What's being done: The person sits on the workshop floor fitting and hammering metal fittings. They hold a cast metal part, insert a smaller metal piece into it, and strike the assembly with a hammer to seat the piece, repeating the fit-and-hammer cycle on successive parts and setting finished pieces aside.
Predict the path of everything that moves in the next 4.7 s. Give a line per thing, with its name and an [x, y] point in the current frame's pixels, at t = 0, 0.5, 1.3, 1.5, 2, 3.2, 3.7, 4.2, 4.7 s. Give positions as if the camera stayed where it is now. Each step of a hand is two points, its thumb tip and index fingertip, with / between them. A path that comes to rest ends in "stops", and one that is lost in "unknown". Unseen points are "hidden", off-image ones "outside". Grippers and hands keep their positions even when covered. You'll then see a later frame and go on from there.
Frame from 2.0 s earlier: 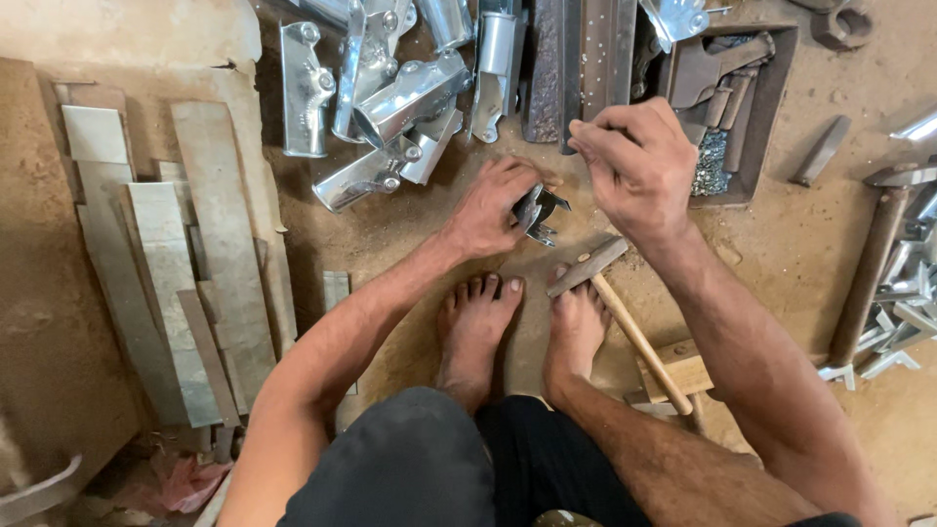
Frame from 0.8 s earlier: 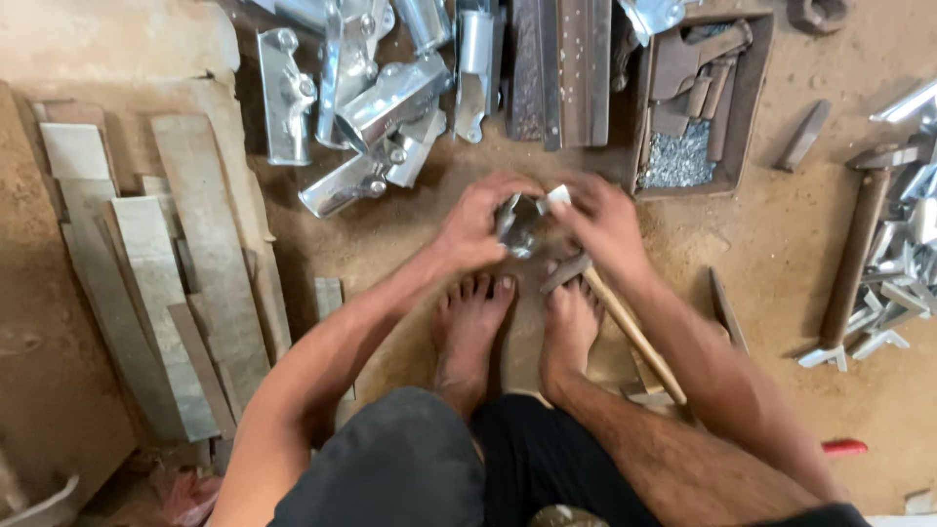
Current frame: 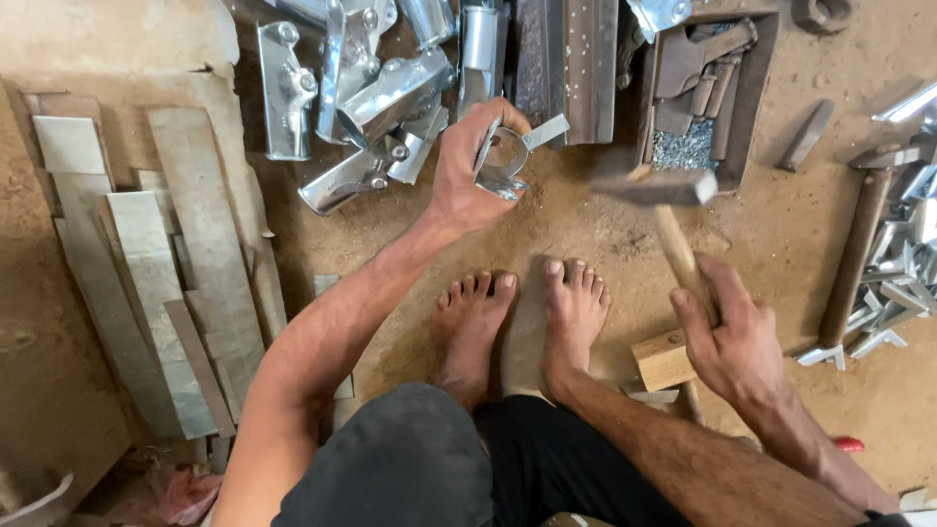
wooden-handled hammer: [669, 220] [630, 179] [680, 239] [629, 175] [753, 292] [616, 293] stops
shiny tubular metal fitting: hidden hidden hidden outside outside [491, 9] [517, 274] [514, 248] [539, 273]
short shiny metal sleeve fitting: [479, 54] [479, 54] [479, 54] [479, 54] [479, 54] [469, 138] [480, 125] stops
left hand: [515, 176]/[517, 142] [522, 168]/[518, 138] [513, 174]/[517, 138] [511, 174]/[514, 132] [515, 156]/[515, 130] [511, 36]/outside [532, 237]/[547, 222] [539, 270]/[517, 195] [514, 210]/[553, 213]
right hand: [680, 297]/[697, 265] [660, 260]/[673, 203] [676, 284]/[699, 252] [663, 263]/[679, 217] [643, 250]/[661, 229] [670, 162]/[675, 150] [581, 170]/[585, 160] [558, 161]/[575, 138] [564, 264]/[569, 253]

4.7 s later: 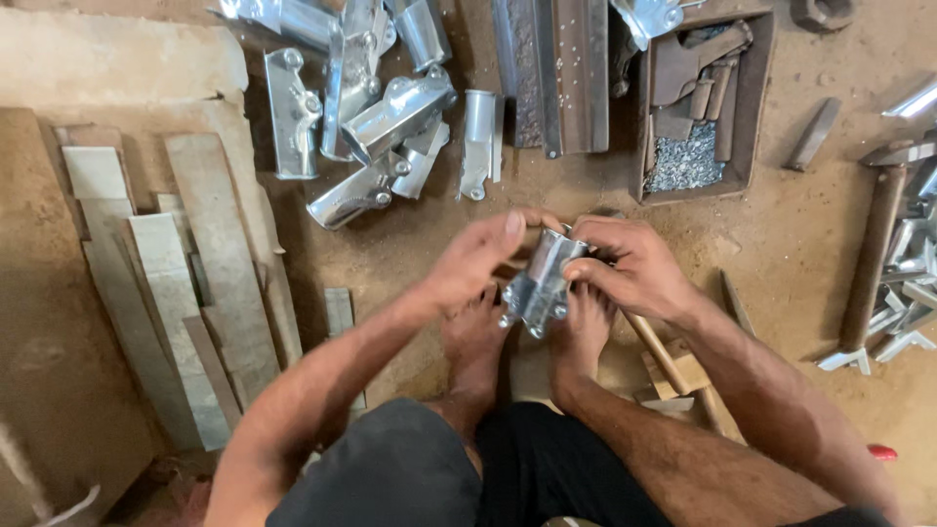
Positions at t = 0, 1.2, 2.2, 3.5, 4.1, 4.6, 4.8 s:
wooden-handled hammer: [630, 313] [603, 269] [619, 210] [739, 305] [631, 290] [597, 298] [597, 298]
shiny tubular metal fitting: [542, 281] [528, 204] [529, 180] [532, 173] [532, 204] [526, 239] [528, 242]
left hand: [514, 220]/[555, 220] [535, 213]/[532, 157] [544, 190]/[540, 130] [546, 178]/[543, 116] [542, 222]/[536, 151] [539, 270]/[530, 204] [545, 253]/[533, 211]
right hand: [568, 271]/[573, 260] [626, 321]/[638, 305] [697, 289]/[715, 289] [723, 292]/[756, 282] [676, 334]/[694, 325] [667, 171]/[672, 155] [677, 161]/[683, 157]

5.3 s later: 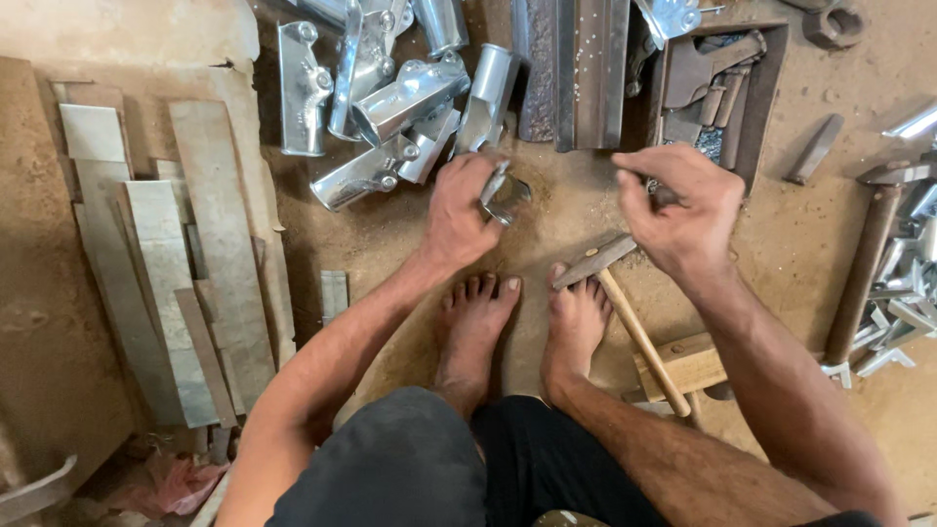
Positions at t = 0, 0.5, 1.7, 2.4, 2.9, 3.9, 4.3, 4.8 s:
wooden-handled hammer: [613, 294] [613, 294] [613, 294] [679, 237] [654, 202] [631, 182] [658, 208] [720, 255]
shiny tubular metal fitting: [504, 196] [522, 230] [520, 239] [511, 174] [515, 170] [516, 163] stops
left hand: [523, 204]/[509, 168] [543, 240]/[532, 199] [549, 249]/[550, 209] [531, 196]/[527, 161] [531, 186]/[525, 154] [532, 176]/[528, 146] [526, 176]/[529, 145] [528, 168]/[531, 141]
right hand: [629, 173]/[627, 163] [585, 150]/[589, 135] [565, 245]/[585, 207] [689, 311]/[703, 285] [678, 266]/[688, 218] [673, 273]/[694, 231] [691, 262]/[725, 240] [659, 242]/[683, 234]

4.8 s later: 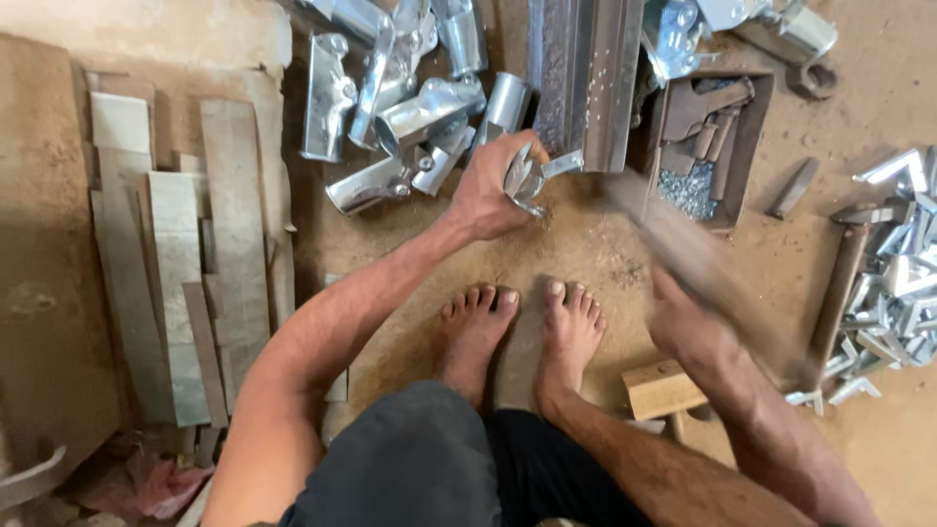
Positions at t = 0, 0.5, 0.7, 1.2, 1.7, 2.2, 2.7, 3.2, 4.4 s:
wooden-handled hammer: [710, 278] [599, 301] stops
shiny tubular metal fitting: [429, 114] [439, 107] [443, 104] [309, 130] [538, 308] [532, 297] [520, 263] [522, 299] [552, 272]
left hand: [532, 189]/[537, 164] [489, 33]/outside [434, 155]/[416, 82] [240, 102]/[257, 4] [544, 284]/[558, 262] [539, 287]/[546, 244] [537, 292]/[520, 231] [545, 279]/[517, 237] [548, 253]/[569, 221]
right hand: [652, 265]/[674, 258] [659, 278]/[664, 266] [666, 211]/[676, 185] [697, 193]/[691, 183] [722, 196]/[713, 177] [666, 207]/[664, 193] [638, 207]/[637, 191] [569, 174]/[582, 164] [576, 259]/[579, 253]

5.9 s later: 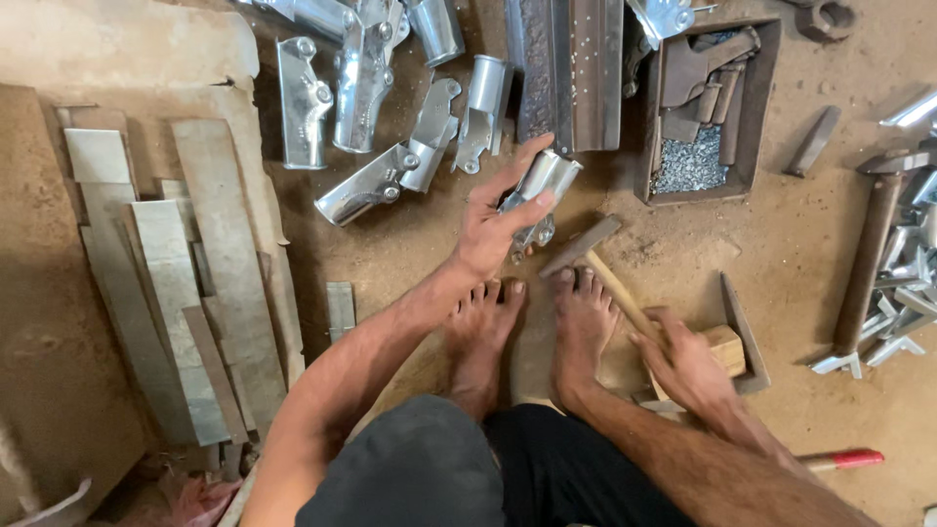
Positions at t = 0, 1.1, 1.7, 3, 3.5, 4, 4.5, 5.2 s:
wooden-handled hammer: [606, 275] [720, 311] [694, 259] [617, 308] stops
shiny tubular metal fitting: [537, 195] [537, 181] [537, 177] [500, 230] [512, 244] [541, 236] [533, 234] [534, 237]
left hand: [547, 202]/[546, 146] [549, 187]/[548, 132] [549, 184]/[548, 127] [512, 241]/[537, 221] [537, 263]/[517, 214] [549, 241]/[546, 202] [536, 237]/[540, 198] [541, 247]/[545, 201]
right hand: [639, 340]/[649, 318] [709, 291]/[709, 274] [695, 291]/[711, 284] [695, 264]/[693, 263] [696, 162]/[702, 159] [592, 156]/[565, 128] [572, 228]/[547, 201] [544, 202]/[538, 192]

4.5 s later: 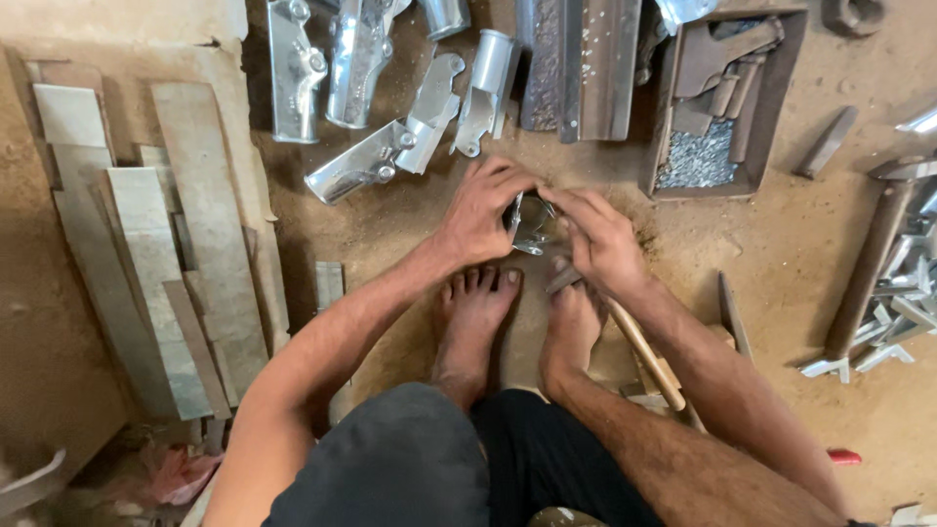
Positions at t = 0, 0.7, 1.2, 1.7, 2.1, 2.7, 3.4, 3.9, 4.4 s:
wooden-handled hammer: [618, 312] [618, 312] [608, 295] [689, 210] [673, 208] [693, 240] [717, 267] [642, 187] [729, 154]
shiny tubular metal fitting: [531, 222] [532, 225] [523, 136] [520, 160] [519, 156] [520, 150] [520, 145] [520, 144] [563, 109]
left hand: [535, 226]/[541, 185] [539, 236]/[546, 188] [528, 150]/[533, 120] [539, 169]/[536, 143] [533, 161]/[534, 135] [528, 170]/[529, 135] [524, 169]/[529, 131] [525, 168]/[531, 132] [582, 140]/[591, 105]
right hand: [572, 218]/[548, 189] [545, 189]/[539, 178] [605, 321]/[625, 304] [700, 292]/[723, 255] [692, 275]/[712, 222] [689, 273]/[702, 239] [682, 290]/[702, 276] [657, 253]/[678, 234] [704, 241]/[733, 188]

